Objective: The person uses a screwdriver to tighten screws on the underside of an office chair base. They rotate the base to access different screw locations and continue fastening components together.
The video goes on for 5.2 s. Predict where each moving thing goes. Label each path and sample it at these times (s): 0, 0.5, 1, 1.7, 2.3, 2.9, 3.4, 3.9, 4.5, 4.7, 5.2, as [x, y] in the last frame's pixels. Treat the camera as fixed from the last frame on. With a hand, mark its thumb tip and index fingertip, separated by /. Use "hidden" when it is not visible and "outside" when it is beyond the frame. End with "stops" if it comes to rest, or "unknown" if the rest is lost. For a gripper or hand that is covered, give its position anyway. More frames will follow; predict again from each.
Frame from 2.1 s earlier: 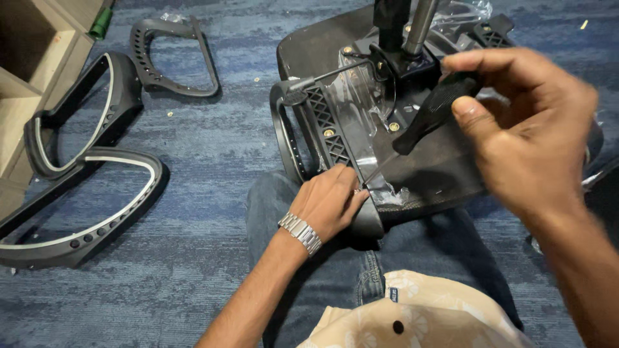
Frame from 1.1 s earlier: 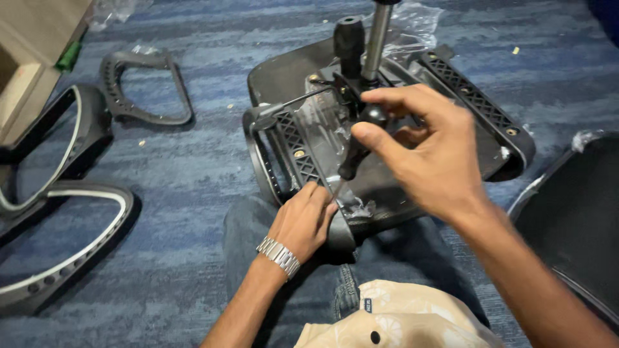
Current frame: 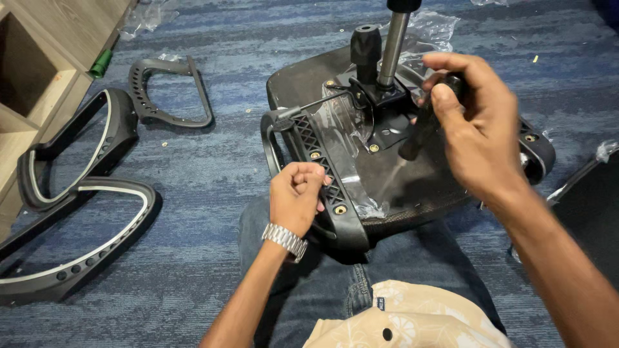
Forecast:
black-handled screwdriver: [416, 140] [389, 166] [506, 251] [543, 249] [476, 143] [378, 131] [344, 114] [326, 105] [334, 105] stops
small brass screw: [325, 180] [360, 175] [493, 210] hidden hidden hidden hidden hidden hidden hidden hidden
left hand: [323, 171]/[323, 172] [357, 179]/[353, 159] [333, 199]/[326, 186] [332, 201]/[313, 182] [326, 181]/[301, 166] [308, 160]/[296, 165] [294, 157]/[300, 178] [297, 155]/[304, 174] [311, 168]/[310, 180] stops
right hand: [428, 94]/[421, 70] [368, 173]/[371, 169] [499, 213]/[506, 217] [552, 190]/[540, 195] [529, 94]/[526, 90] [400, 82]/[406, 71] [351, 74]/[361, 60] [319, 79]/[327, 57] [336, 77]/[339, 52] stops

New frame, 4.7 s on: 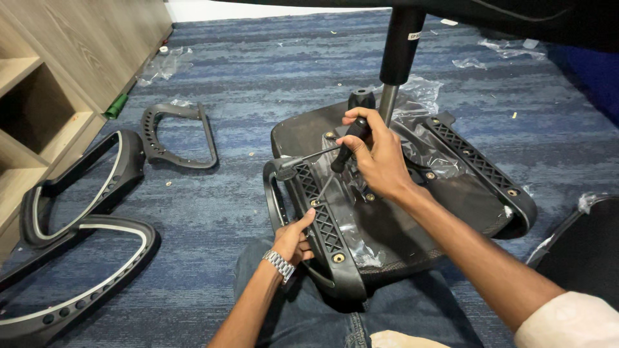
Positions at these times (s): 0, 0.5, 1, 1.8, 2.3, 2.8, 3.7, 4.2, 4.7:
black-handled screwdriver: [339, 161] [338, 161] [329, 160] [328, 162] [320, 167] [319, 168] [322, 162] stops
right hand: [345, 136]/[348, 116] [342, 137]/[346, 114] [327, 139]/[328, 116] [330, 142]/[329, 120] [313, 149]/[317, 127] [325, 146]/[310, 132] [314, 129]/[313, 117] [326, 124]/[325, 117] [321, 128]/[318, 121]

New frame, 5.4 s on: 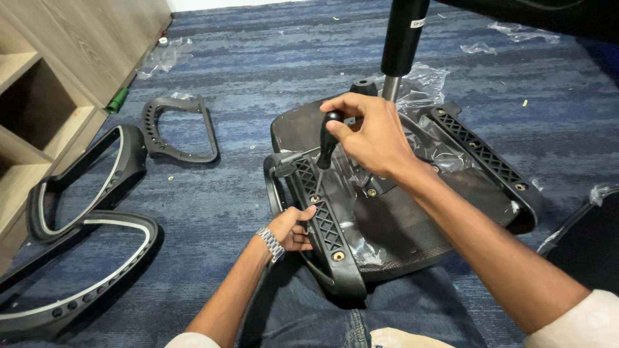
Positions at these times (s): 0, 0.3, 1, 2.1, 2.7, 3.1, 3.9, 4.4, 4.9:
left hand: [315, 209]/[317, 223] [315, 211]/[317, 221] [317, 210]/[317, 219] [317, 212]/[317, 222] [317, 211]/[317, 220] [317, 211]/[318, 221] [322, 216]/[325, 221] [327, 226]/[326, 225] [327, 226]/[327, 226]
right hand: [328, 124]/[325, 109] [326, 127]/[325, 111] [326, 125]/[313, 112] [309, 138]/[307, 119] [314, 135]/[312, 118] [316, 133]/[310, 112] [317, 128]/[317, 112] [327, 128]/[321, 108] [326, 133]/[316, 112]

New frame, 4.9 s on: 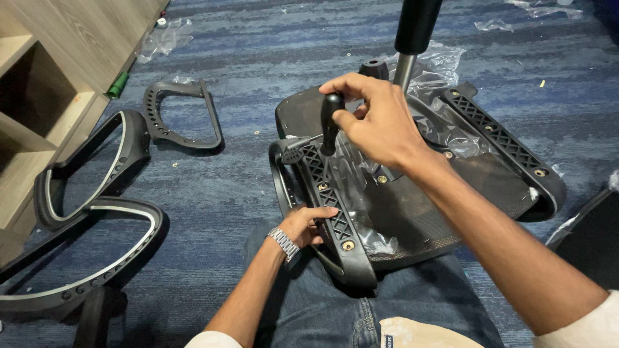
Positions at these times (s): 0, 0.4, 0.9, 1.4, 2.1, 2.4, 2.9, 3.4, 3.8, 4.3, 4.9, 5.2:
left hand: [335, 212]/[334, 212] [334, 211]/[335, 212] [335, 211]/[336, 213] [335, 212]/[335, 212] [335, 211]/[335, 212] [334, 211]/[336, 212] [336, 211]/[337, 212] [336, 212]/[336, 212] [318, 190]/[331, 205] [325, 198]/[332, 206] [328, 202]/[332, 208] [328, 203]/[333, 208]
right hand: [335, 114]/[325, 92] [335, 107]/[322, 85] [338, 107]/[324, 84] [328, 110]/[327, 93] [332, 109]/[325, 86] [322, 117]/[330, 93] [333, 116]/[327, 95] [337, 109]/[326, 85] [324, 110]/[325, 90] stops

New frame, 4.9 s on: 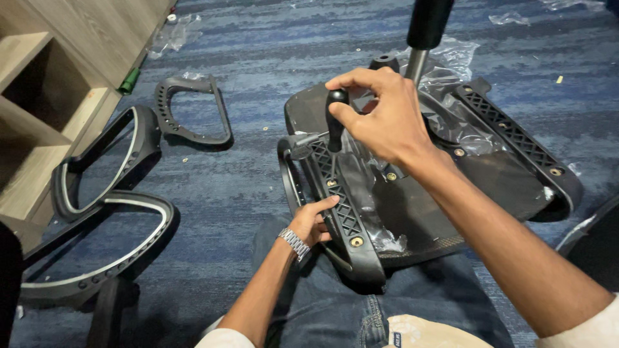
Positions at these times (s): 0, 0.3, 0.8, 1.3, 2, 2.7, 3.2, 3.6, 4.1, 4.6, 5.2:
right hand: [336, 109]/[334, 89] [333, 108]/[334, 86] [324, 110]/[334, 86] [336, 107]/[329, 84] [339, 103]/[329, 81] [345, 103]/[332, 79] [342, 104]/[329, 84] [326, 109]/[325, 89] [329, 109]/[329, 88] [347, 104]/[332, 82] [351, 106]/[332, 87]

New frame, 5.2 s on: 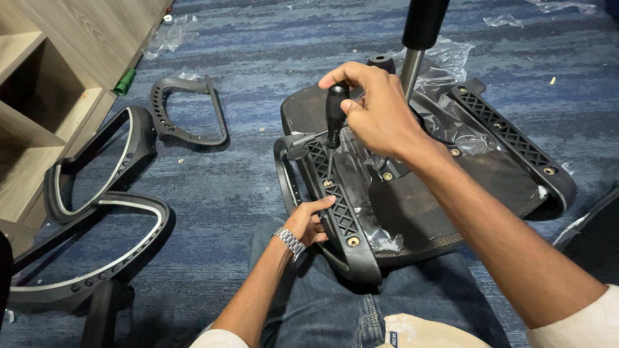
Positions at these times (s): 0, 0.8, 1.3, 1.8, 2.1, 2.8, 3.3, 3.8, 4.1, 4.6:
left hand: [332, 199]/[338, 205] [333, 198]/[339, 207] [333, 199]/[338, 206] [333, 198]/[339, 208] [332, 199]/[338, 206] [334, 198]/[336, 207] [334, 198]/[334, 205] [335, 199]/[334, 206] [328, 196]/[320, 196] [292, 166]/[290, 154]
right hand: [345, 105]/[326, 86] [331, 105]/[329, 87] [329, 96]/[328, 81] [319, 104]/[330, 82] [333, 102]/[330, 83] [328, 103]/[331, 88] [332, 102]/[331, 90] [330, 94]/[328, 65] [333, 94]/[332, 77] [337, 100]/[331, 74]

